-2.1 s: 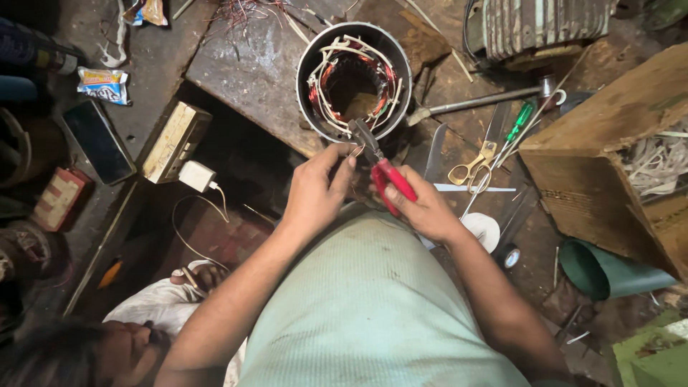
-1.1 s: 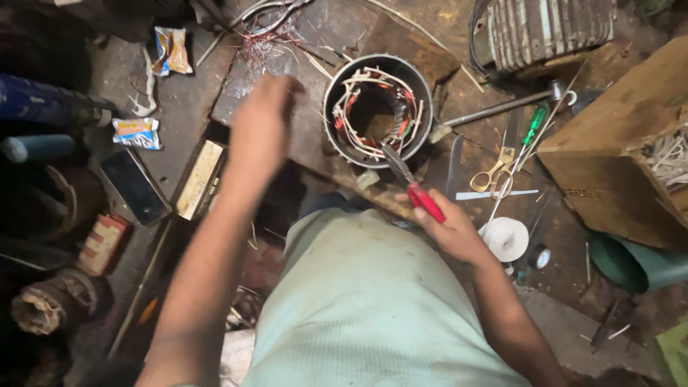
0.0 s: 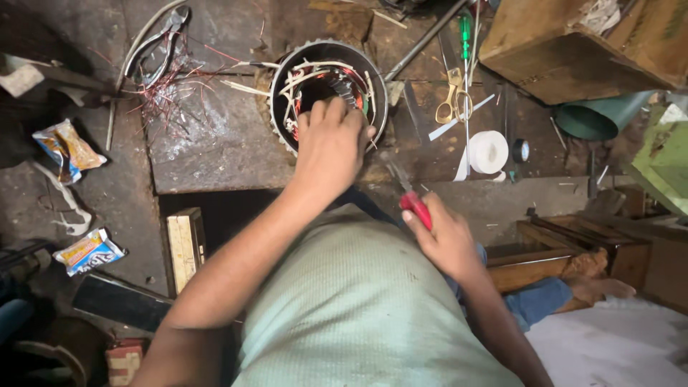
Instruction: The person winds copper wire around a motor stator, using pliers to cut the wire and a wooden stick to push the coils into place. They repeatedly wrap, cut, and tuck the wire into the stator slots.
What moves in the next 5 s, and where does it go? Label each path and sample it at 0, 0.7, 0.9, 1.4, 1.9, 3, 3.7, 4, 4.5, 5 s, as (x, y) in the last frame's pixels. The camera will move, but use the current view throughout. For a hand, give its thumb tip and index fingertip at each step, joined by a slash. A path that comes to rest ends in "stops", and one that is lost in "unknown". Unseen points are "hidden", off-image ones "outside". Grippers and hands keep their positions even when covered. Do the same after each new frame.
red-handled pliers: (407, 197) (402, 188) (403, 187) (405, 193) (425, 134) hidden hidden hidden hidden hidden
left hand: (372, 129)/(361, 122) (380, 128)/(362, 124) (379, 131)/(362, 128) (380, 126)/(361, 129) (376, 155)/(361, 130) (360, 131)/(351, 126) (357, 127)/(350, 128) (357, 128)/(348, 133) (357, 135)/(346, 131) (358, 134)/(349, 131)
right hand: (405, 214)/(419, 204) (394, 212)/(406, 181) (396, 201)/(405, 177) (402, 189)/(395, 192) (426, 154)/(435, 137) (366, 115)/(362, 112) (364, 120)/(361, 114) (363, 122)/(360, 115) (365, 123)/(363, 118) (362, 124)/(362, 121)

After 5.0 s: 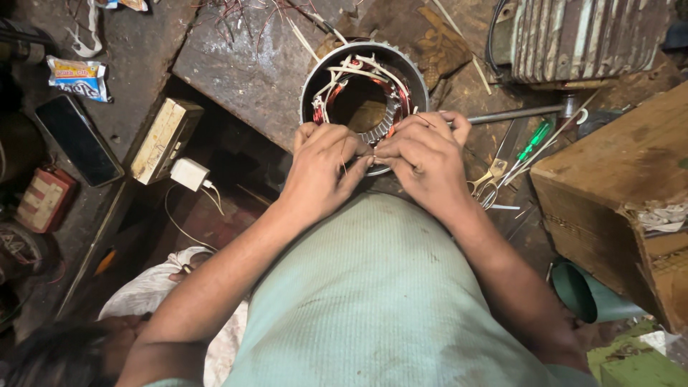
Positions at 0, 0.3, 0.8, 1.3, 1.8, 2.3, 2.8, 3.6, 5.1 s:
left hand: (370, 163)/(364, 154) (370, 169)/(364, 139) (370, 159)/(372, 150) (383, 158)/(378, 150) (380, 163)/(379, 149) (374, 163)/(366, 140) (363, 163)/(368, 148) (385, 181)/(370, 139) (173, 217)/(193, 198)
right hand: (382, 156)/(383, 154) (388, 155)/(388, 144) (399, 156)/(397, 145) (403, 144)/(415, 127) (413, 140)/(417, 129) (404, 152)/(404, 139) (411, 146)/(392, 139) (462, 97)/(457, 87) outside

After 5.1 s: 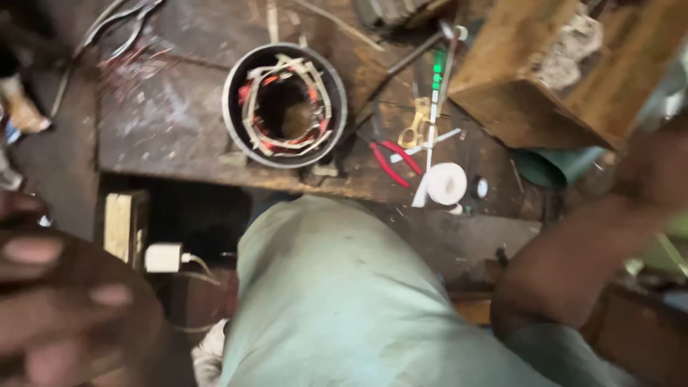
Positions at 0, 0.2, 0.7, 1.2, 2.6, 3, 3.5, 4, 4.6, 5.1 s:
gold-handled scissors: (419, 111) (419, 111) (419, 111) (419, 111) (419, 111) (414, 114) (409, 175) (412, 126) (401, 115) (401, 115)
thin white insulation sleeve piece: hidden hidden hidden hidden (324, 192) (415, 153) (417, 110) (414, 156) (384, 164) (384, 148)
left hand: (132, 226)/(146, 211) (194, 211)/(201, 202) (192, 194)/(193, 198) (186, 213)/(187, 216) (308, 206)/(320, 189) (374, 175)/(381, 175) (401, 124)/(393, 114) (414, 159)/(416, 150) (305, 123)/(306, 113) (332, 163)/(337, 161)
right hand: (626, 64)/(625, 65) (471, 130)/(473, 129) (438, 119)/(440, 121) (433, 88)/(444, 95) (336, 205)/(338, 198) (399, 128)/(417, 120) (406, 189)/(397, 193) (413, 168)/(411, 143) (383, 173)/(381, 162) (363, 156)/(372, 142)

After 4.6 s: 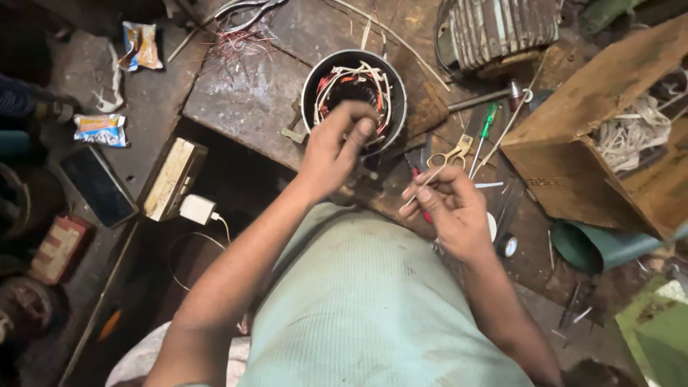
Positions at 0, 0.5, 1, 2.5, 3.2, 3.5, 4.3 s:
thin white insulation sleeve piece: (426, 184) (433, 159) (425, 173) hidden hidden hidden hidden
left hand: (368, 123)/(371, 117) (381, 161)/(385, 162) (378, 170)/(380, 173) (343, 138)/(334, 124) (351, 170)/(341, 166) (360, 180)/(352, 175) (459, 122)/(467, 111)
right hand: (422, 191)/(423, 181) (411, 161)/(423, 151) (406, 171)/(418, 167) (457, 135)/(464, 129) (449, 128)/(457, 114) (451, 126)/(459, 113) (451, 150)/(463, 148)

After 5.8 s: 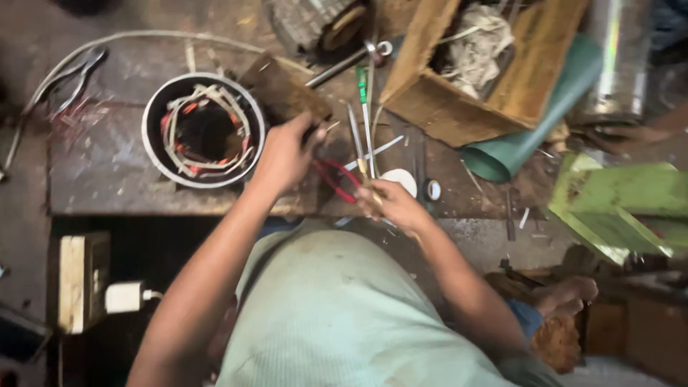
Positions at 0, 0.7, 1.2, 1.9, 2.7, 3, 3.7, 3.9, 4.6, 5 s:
gold-handled scissors: (363, 170) (353, 115) (353, 115) (353, 115) (353, 115) (353, 115) (353, 115) (353, 115) (350, 117) (354, 190)
thin white insulation sleeve piece: (330, 127) (329, 160) (325, 127) (314, 143) (313, 135) (284, 134) hidden hidden hidden hidden
left hand: (322, 131)/(317, 127) (246, 142)/(230, 122) (286, 147)/(287, 135) (293, 149)/(293, 139) (288, 150)/(287, 143) (264, 145)/(260, 107) (238, 152)/(231, 150) (269, 193)/(267, 186) (351, 152)/(348, 139) (374, 123)/(370, 121)
right hand: (358, 187)/(354, 191) (327, 158)/(326, 149) (312, 134)/(316, 120) (301, 144)/(306, 134) (300, 138)/(304, 125) (277, 142)/(281, 132) (296, 158)/(306, 137) (371, 158)/(382, 152) (348, 138)/(349, 118) (338, 175)/(337, 179)

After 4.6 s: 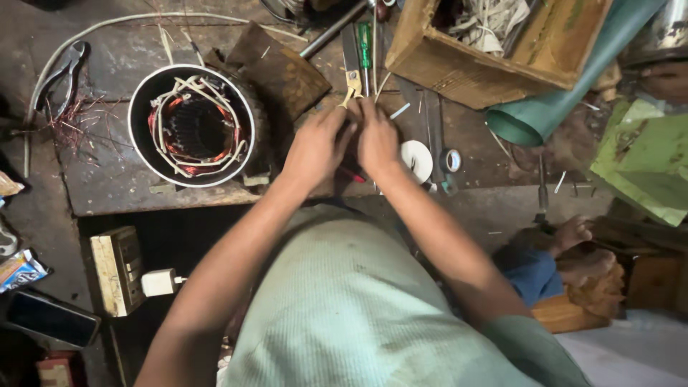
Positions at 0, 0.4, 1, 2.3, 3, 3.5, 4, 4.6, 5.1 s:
red-handled pliers: (348, 172) (348, 172) (348, 172) (348, 172) (348, 172) (348, 172) (348, 172) (348, 172) (333, 148)
gold-handled scissors: (354, 84) (365, 165) (367, 186) (339, 95) stops
thicker white insulation sleeve piece: hidden hidden (333, 52) (312, 185) (256, 132) (267, 148) (245, 148) (232, 152) (242, 155)
left hand: (355, 127)/(351, 113) (381, 88)/(378, 85) (350, 63)/(347, 53) (295, 208)/(293, 196) (215, 168)/(222, 159) (223, 177)/(230, 165) (212, 160)/(196, 141) (219, 167)/(206, 146) (224, 157)/(214, 151)
right hand: (352, 109)/(351, 86) (345, 152)/(345, 154) (364, 208)/(374, 207) (315, 197)/(307, 187) (229, 147)/(239, 132) (240, 160)/(253, 146) (235, 158)/(231, 144) (217, 164)/(225, 151) (337, 171)/(346, 139)

